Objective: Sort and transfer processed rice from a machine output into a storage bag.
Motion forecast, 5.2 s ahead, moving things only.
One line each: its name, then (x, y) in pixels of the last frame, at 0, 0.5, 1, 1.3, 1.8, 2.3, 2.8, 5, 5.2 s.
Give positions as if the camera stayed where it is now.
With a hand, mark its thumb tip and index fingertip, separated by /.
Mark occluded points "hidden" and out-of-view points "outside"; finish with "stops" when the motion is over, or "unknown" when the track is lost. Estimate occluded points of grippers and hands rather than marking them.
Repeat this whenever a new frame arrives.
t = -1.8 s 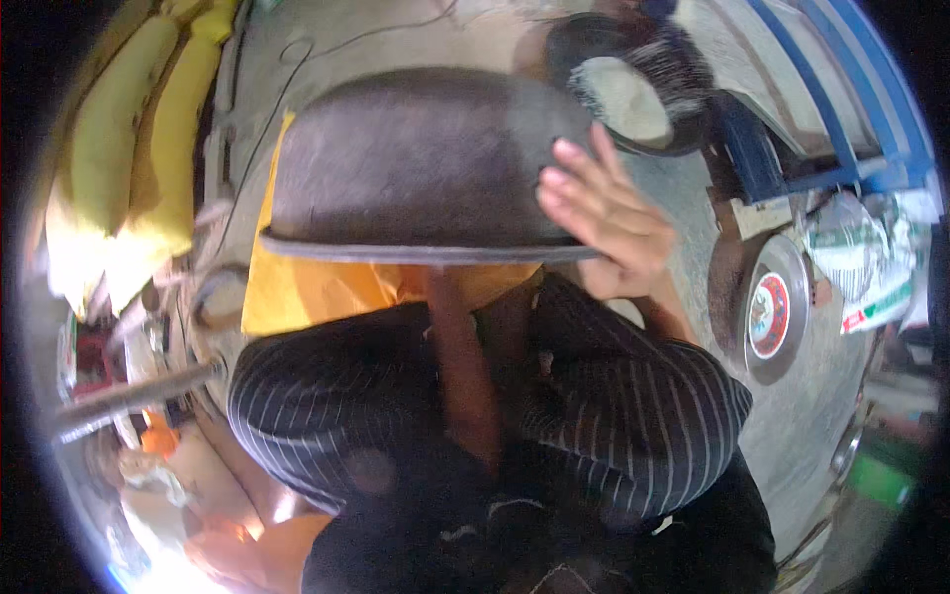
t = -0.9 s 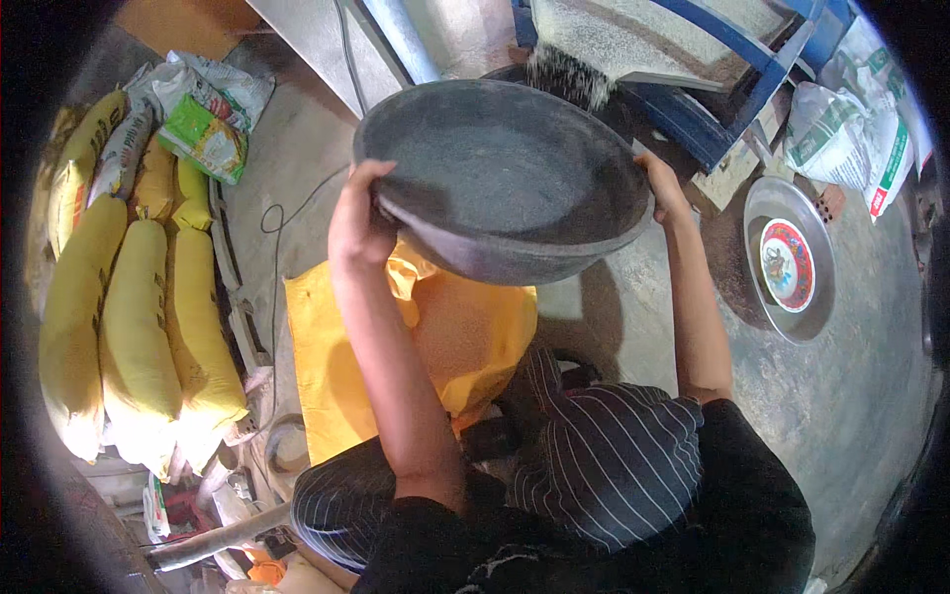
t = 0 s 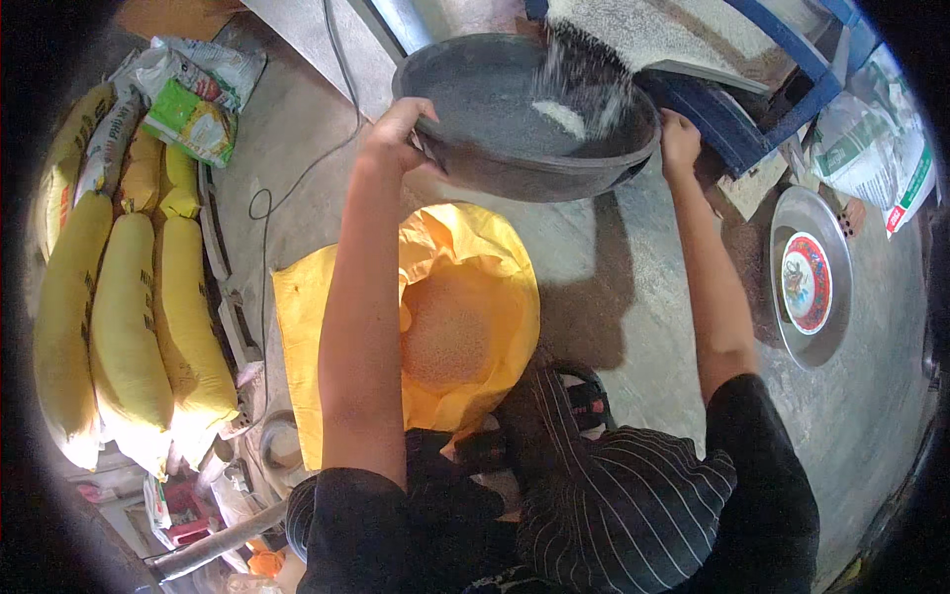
black plastic basin: (525, 119) (536, 115) (544, 100) (553, 128) (564, 136) stops
black plastic basin: (647, 98) (618, 192) (646, 276) (667, 317) (669, 311) (654, 313) stops
left hand: (436, 110)/(440, 110) (446, 115)/(450, 109) (464, 112)/(457, 103) (496, 167)/(485, 150) (576, 221)/(558, 200) (597, 258)/(617, 257) (582, 255)/(616, 258) (588, 262)/(617, 261) (479, 277)/(507, 264)
right hand: (664, 117)/(660, 120) (631, 189)/(623, 207) (720, 347)/(714, 349) (729, 391)/(731, 391) (742, 368)/(741, 371) (662, 254)/(645, 245) (662, 259)/(630, 247) (659, 266)/(635, 269) (554, 254)/(527, 267)

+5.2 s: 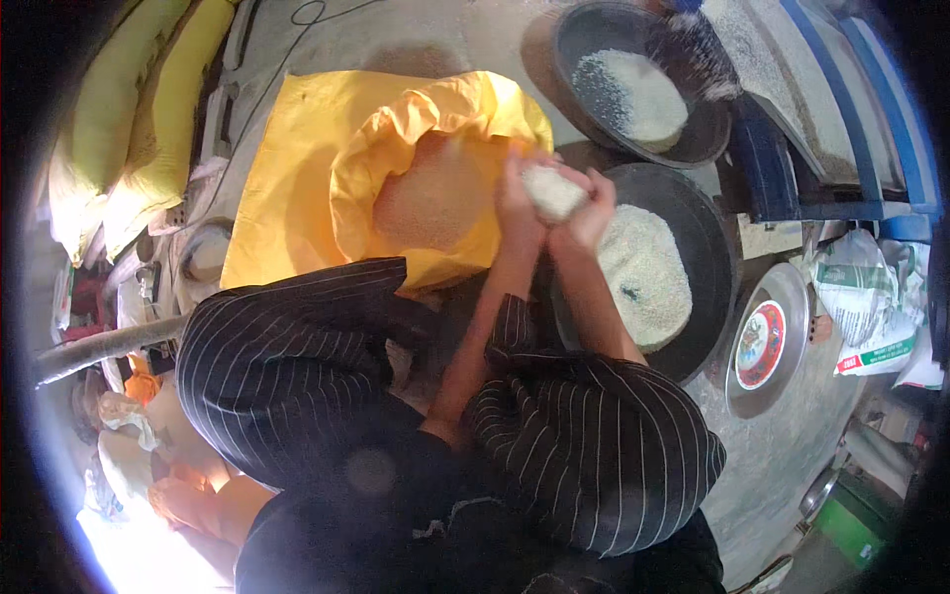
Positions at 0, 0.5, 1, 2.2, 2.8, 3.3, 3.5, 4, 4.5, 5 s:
black plastic basin: (641, 275) (641, 275) (641, 275) (641, 275) (641, 275) (654, 291) (639, 281) stops
metal basin holding a patterned bowl: (767, 340) (767, 340) (767, 340) (767, 340) (767, 340) (767, 350) (759, 330) (754, 324) (764, 326) (764, 326)
left hand: (511, 151)/(543, 155) (445, 159)/(447, 150) (616, 204)/(628, 207) (449, 140)/(486, 137) (431, 167)/(421, 163) (586, 202)/(580, 175) (572, 207)/(568, 180) (566, 208)/(562, 182) (636, 206)/(639, 209) (618, 197)/(638, 211)
right hand: (591, 171)/(561, 167) (690, 239)/(694, 228) (687, 274)/(683, 263) (534, 145)/(503, 143) (589, 193)/(587, 178) (745, 401)/(745, 438) (734, 390)/(736, 412) (732, 392)/(743, 405) (697, 258)/(685, 250) (658, 238)/(640, 214)

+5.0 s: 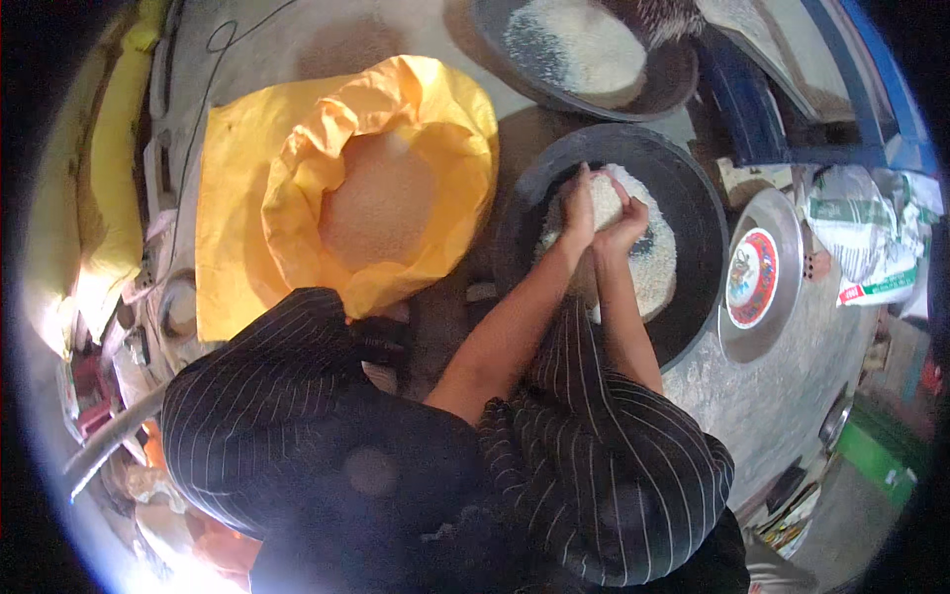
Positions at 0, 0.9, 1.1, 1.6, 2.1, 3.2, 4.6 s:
left hand: (583, 162)/(608, 173) (352, 188)/(353, 183) (392, 166)/(376, 159) (584, 216)/(593, 206) (594, 218)/(582, 181) (432, 147)/(485, 142) (467, 146)/(470, 132)
right hand: (634, 199)/(611, 176) (433, 168)/(439, 128) (550, 214)/(548, 189) (613, 223)/(601, 222) (637, 240)/(673, 243) (558, 146)/(518, 136) (549, 239)/(551, 207)

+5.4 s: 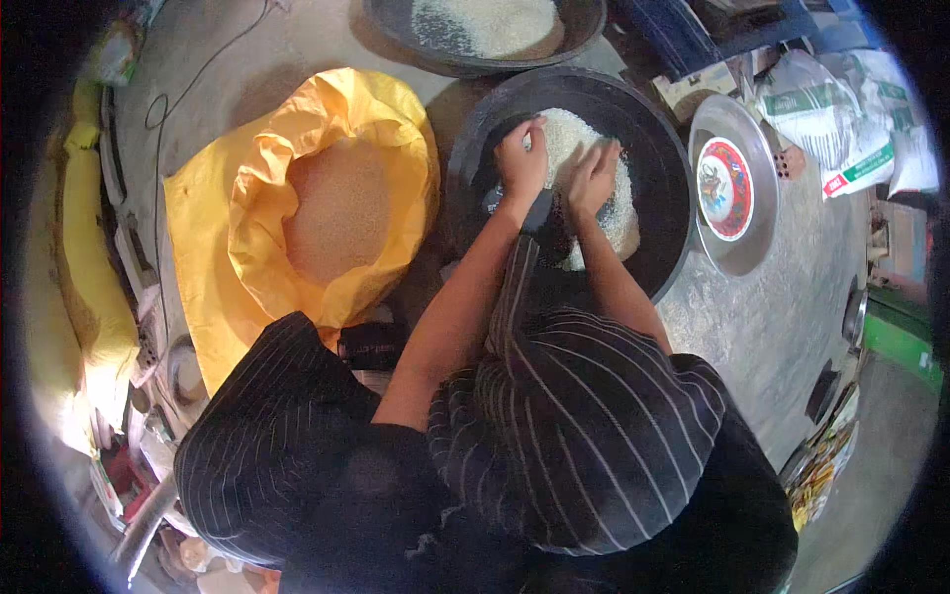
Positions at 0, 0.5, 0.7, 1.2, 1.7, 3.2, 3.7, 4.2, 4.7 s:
left hand: (537, 123)/(542, 119) (523, 126)/(544, 130) (516, 123)/(539, 132) (387, 114)/(433, 102) (299, 242)/(299, 244) (447, 171)/(417, 147) (462, 178)/(444, 155) (467, 203)/(439, 179) (576, 146)/(578, 129)
right hand: (595, 151)/(615, 144) (587, 142)/(566, 127) (586, 141)/(561, 125) (512, 104)/(462, 92) (360, 173)/(349, 133) (505, 234)/(512, 215) (610, 177)/(613, 181) (613, 180)/(618, 172) (624, 165)/(633, 155)

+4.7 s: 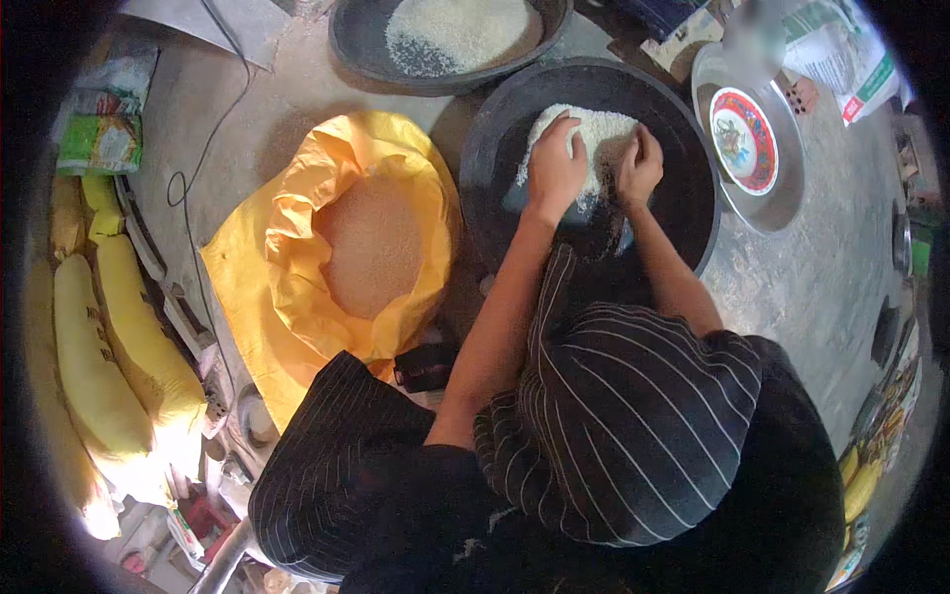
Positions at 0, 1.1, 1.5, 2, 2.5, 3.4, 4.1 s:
left hand: (578, 135)/(576, 118) (501, 110)/(542, 112) (325, 232)/(340, 208) (356, 210)/(339, 208) (532, 172)/(514, 152) (561, 144)/(550, 113) (504, 139)/(553, 122)
right hand: (634, 140)/(642, 128) (589, 121)/(558, 111) (352, 225)/(346, 197) (619, 143)/(668, 155) (580, 141)/(598, 118) (559, 129)/(555, 110) (598, 137)/(563, 121)

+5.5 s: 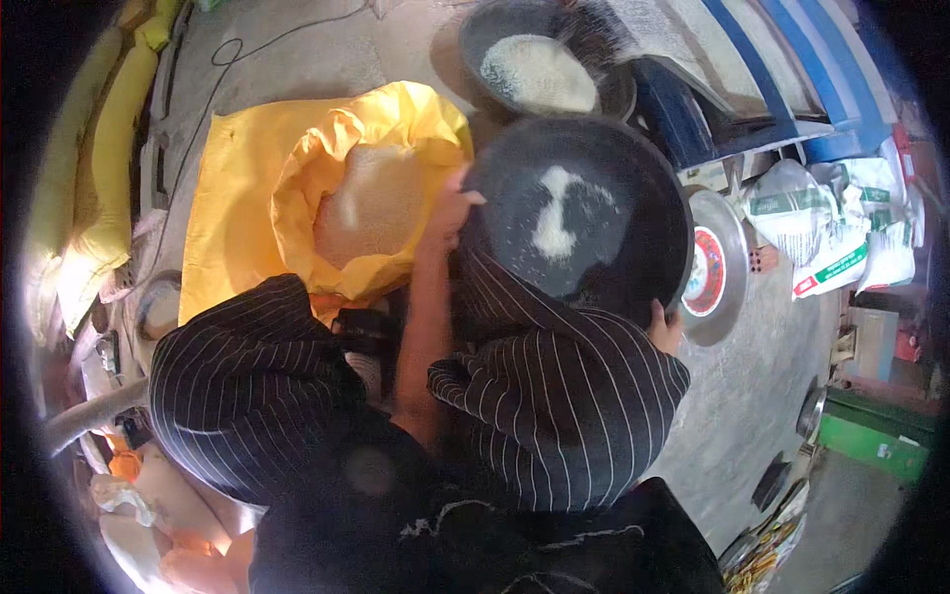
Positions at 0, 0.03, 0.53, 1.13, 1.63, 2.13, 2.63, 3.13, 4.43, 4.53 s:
black plastic basin: (545, 64) (545, 64) (545, 64) (545, 64) (545, 64) (545, 64) (545, 64) (545, 64) (578, 106) (584, 102)
black plastic basin: (576, 223) (586, 213) (565, 143) (470, 97) (392, 118) (375, 148) (410, 96) (481, 65) (571, 47) (569, 49)
left hand: (497, 197)/(499, 165) (489, 193)/(492, 159) (442, 151)/(426, 110) (416, 184)/(447, 165) (429, 203)/(447, 183) (438, 194)/(451, 171) (388, 214)/(391, 194) (374, 64)/(379, 47) (497, 32)/(495, 44) (493, 35)/(493, 45)
right hand: (662, 307)/(668, 307) (666, 300)/(673, 297) (706, 185)/(707, 187) outside (264, 64)/(312, 62) (232, 141)/(274, 118) outside (610, 104)/(588, 100) (624, 140)/(612, 152) (616, 131)/(599, 142)

